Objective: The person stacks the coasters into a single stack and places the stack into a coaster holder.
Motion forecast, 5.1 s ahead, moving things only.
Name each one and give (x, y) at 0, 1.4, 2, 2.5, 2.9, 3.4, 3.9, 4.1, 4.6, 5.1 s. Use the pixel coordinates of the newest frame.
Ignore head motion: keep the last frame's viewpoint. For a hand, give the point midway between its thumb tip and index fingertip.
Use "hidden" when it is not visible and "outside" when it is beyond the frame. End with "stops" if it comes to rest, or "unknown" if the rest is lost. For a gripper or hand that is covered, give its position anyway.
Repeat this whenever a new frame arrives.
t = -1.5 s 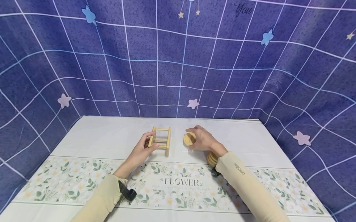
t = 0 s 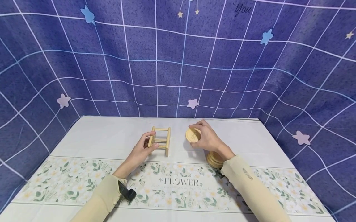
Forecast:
round wooden coaster: (193, 135) (197, 136) (200, 137) (203, 137) (207, 138) (210, 139) (214, 141) (215, 142) (219, 145) (221, 147)
right hand: (187, 136) (189, 137) (193, 137) (196, 137) (199, 137) (203, 140) (206, 141) (208, 141) (211, 145) (213, 147)

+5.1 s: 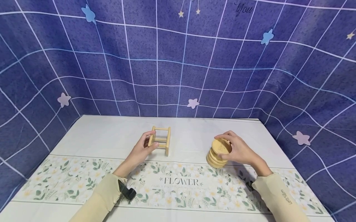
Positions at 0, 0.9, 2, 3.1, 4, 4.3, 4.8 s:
left hand: (153, 137) (153, 137) (153, 137) (153, 138) (160, 137) (173, 142) (193, 150)
right hand: (213, 147) (213, 151) (211, 152) stops

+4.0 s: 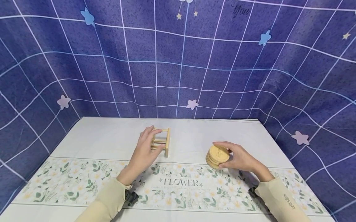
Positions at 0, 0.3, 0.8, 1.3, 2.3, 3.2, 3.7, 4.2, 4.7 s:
left hand: (159, 138) (172, 142) (192, 151) (205, 154) (211, 156) (210, 157) (210, 157) (210, 155) (209, 152)

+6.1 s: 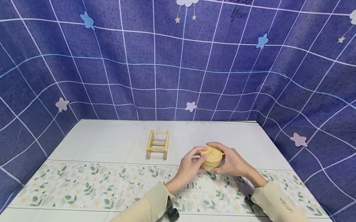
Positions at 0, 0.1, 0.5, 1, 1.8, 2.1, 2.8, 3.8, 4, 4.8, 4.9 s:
round wooden coaster: (212, 154) (211, 154) (209, 153) (207, 148) (203, 141) (203, 141) (202, 141) (195, 139) (192, 139) (185, 137) (184, 137)
stack of round wooden coasters: (211, 158) (211, 158) (209, 157) (207, 152) (205, 145) (205, 145) (204, 144) (199, 144) (196, 143) (189, 141) (188, 140)
left hand: (204, 152) (203, 152) (201, 151) (198, 146) (193, 141) (193, 140) (192, 141) (187, 143) (185, 144) (177, 142) (176, 142)
right hand: (205, 158) (205, 157) (203, 156) (204, 150) (202, 143) (201, 142) (200, 141) (193, 140) (190, 140) (182, 138) (181, 138)

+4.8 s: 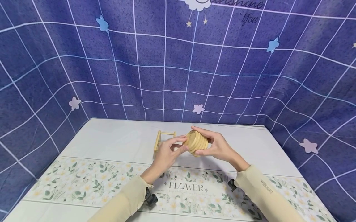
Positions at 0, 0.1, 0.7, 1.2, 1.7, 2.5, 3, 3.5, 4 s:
round wooden coaster: (192, 139) (191, 139) (182, 137) (179, 135) (176, 133) (170, 133) (166, 134) (162, 134) (160, 134)
stack of round wooden coasters: (197, 142) (196, 142) (187, 140) (185, 138) (181, 135) (176, 135) (172, 134) (169, 134) (166, 135)
left hand: (184, 143) (183, 143) (175, 141) (172, 141) (169, 138) (163, 137) (160, 136) (157, 137) (155, 138)
right hand: (190, 140) (189, 140) (180, 138) (178, 136) (174, 134) (167, 133) (164, 133) (160, 133) (158, 133)

